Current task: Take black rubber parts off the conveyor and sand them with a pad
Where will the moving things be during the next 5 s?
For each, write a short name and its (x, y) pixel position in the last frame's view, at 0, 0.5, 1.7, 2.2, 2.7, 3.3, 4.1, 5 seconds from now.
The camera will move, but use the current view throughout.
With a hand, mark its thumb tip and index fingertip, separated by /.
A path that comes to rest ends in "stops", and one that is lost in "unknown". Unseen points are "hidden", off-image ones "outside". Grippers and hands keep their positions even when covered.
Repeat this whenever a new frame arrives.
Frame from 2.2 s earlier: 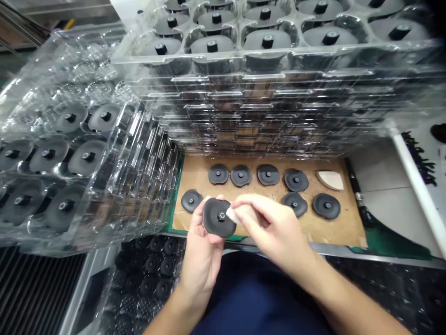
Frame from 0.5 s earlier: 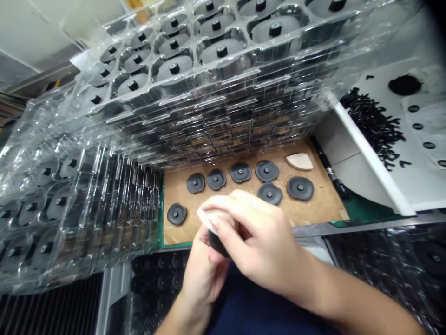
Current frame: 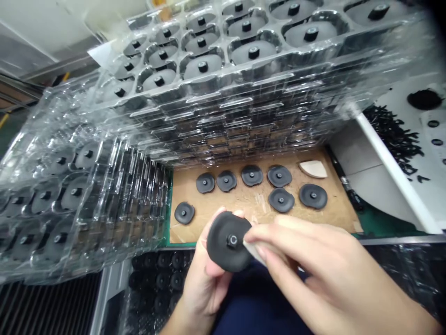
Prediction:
black rubber disc with stem: (231, 241) hidden (195, 237) (213, 239) (224, 228) (230, 241) (218, 229) (243, 268)
cream wedge-shaped sanding pad: (254, 248) hidden (179, 226) (207, 215) (213, 196) (226, 231) (224, 232) (234, 254)
right hand: (253, 246)/(239, 251) (193, 236)/(178, 245) (184, 231)/(173, 226) (223, 231)/(205, 224) (228, 203)/(211, 205) (245, 219)/(223, 232) (243, 234)/(218, 235) (244, 265)/(229, 270)

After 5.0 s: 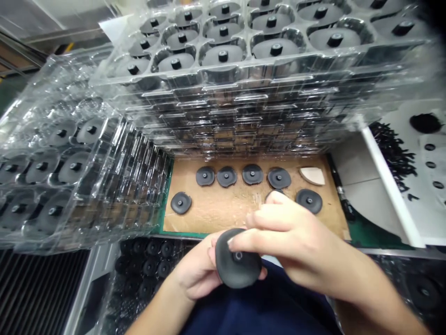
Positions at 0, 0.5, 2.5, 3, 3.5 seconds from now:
black rubber disc with stem: (238, 258) (239, 269) (200, 227) (206, 231) (221, 242)
cream wedge-shaped sanding pad: (233, 243) (225, 249) hidden (198, 215) (194, 218)
left hand: (256, 258)/(266, 250) (241, 257)/(254, 240) (183, 235)/(208, 210) (194, 235)/(223, 213) (212, 244)/(228, 210)
right hand: (242, 254)/(226, 258) (251, 260)/(229, 267) (235, 213)/(229, 212) (209, 213)/(192, 219) (227, 213)/(202, 217)

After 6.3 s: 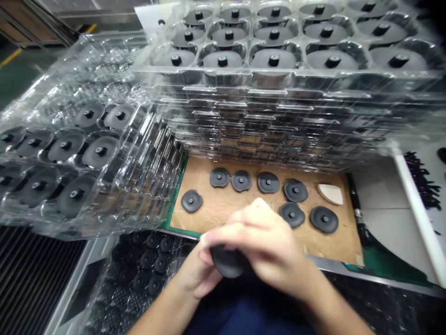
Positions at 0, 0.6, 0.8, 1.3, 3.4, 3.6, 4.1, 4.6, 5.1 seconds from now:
black rubber disc with stem: (229, 258) (230, 245) (231, 242) (259, 264) (60, 110) stops
left hand: (217, 254)/(240, 234) (208, 254)/(238, 228) (212, 258)/(234, 214) (269, 310)/(238, 203) unknown
right hand: (237, 234)/(215, 238) (265, 210)/(256, 200) (280, 216)/(270, 212) (283, 282)/(276, 273) (250, 224)/(239, 224) (249, 222)/(239, 224) outside unknown

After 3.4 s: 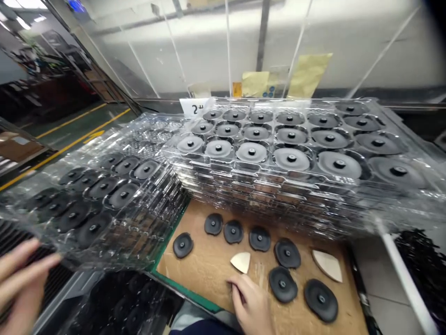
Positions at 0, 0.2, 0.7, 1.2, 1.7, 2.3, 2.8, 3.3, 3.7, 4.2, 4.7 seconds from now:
cream wedge-shaped sanding pad: (241, 262) (241, 262) (241, 262) (241, 262) (241, 262) (238, 263) (206, 269) (207, 287) (226, 266) (238, 320) (253, 292)
black rubber disc with stem: hidden hidden hidden outside (214, 306) (189, 252) (191, 254) (190, 264) (201, 288) (208, 310) (224, 310)
right hand: (236, 286)/(226, 284) (236, 284)/(225, 284) outside outside outside/(218, 278) (239, 268)/(239, 257) (206, 283)/(196, 265) (211, 298)/(200, 280) (225, 289)/(212, 278) (248, 320)/(225, 304) (252, 332)/(235, 311)

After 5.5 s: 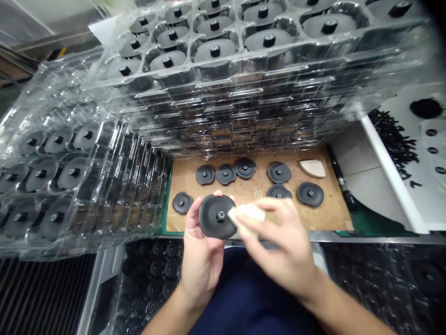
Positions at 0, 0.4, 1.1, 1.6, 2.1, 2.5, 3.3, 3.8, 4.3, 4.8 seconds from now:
cream wedge-shaped sanding pad: (247, 215) (230, 238) (246, 230) (215, 215) (235, 227) (263, 269) (227, 225) (239, 227) (242, 217) (244, 214)
black rubber disc with stem: (218, 216) (213, 215) (210, 205) (218, 210) (226, 220) (222, 210) (232, 229) (242, 247) (233, 250) (217, 204)
left hand: (227, 235)/(200, 202) (223, 230)/(198, 200) (203, 208)/(201, 192) (222, 219)/(212, 196) (223, 221)/(216, 200) (213, 210)/(214, 192) (238, 230)/(235, 205) (240, 247)/(245, 214) (222, 234)/(231, 201) (206, 213)/(210, 190)
right hand: (245, 234)/(232, 222) (237, 232)/(224, 219) (250, 213)/(244, 218) (228, 223)/(214, 220) (242, 230)/(225, 232) (259, 266)/(253, 268) (235, 227)/(218, 220) (243, 220)/(224, 223) (233, 213)/(211, 218) (243, 223)/(241, 210)

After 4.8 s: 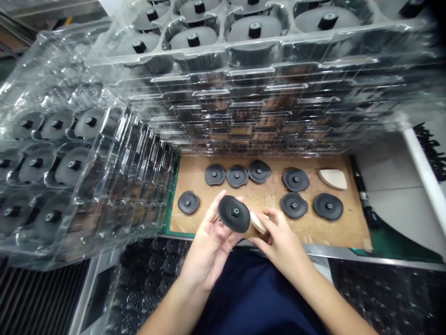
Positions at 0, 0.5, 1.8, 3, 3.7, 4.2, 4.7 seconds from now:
cream wedge-shaped sanding pad: (257, 222) (236, 228) (274, 215) (281, 238) (296, 265) (291, 251) (218, 266)
black rubber disc with stem: (234, 213) hidden (239, 222) (257, 248) (272, 269) (280, 277) (242, 274)
left hand: (226, 225)/(225, 195) (245, 231)/(241, 204) (233, 233)/(226, 198) (250, 263)/(249, 211) (266, 281)/(269, 226) (282, 303)/(277, 237) (243, 299)/(244, 224)
right hand: (253, 231)/(251, 216) (256, 228)/(238, 214) (283, 223)/(268, 213) (293, 245)/(267, 235) (323, 272)/(289, 256) (300, 258)/(261, 251) (259, 278)/(221, 280)

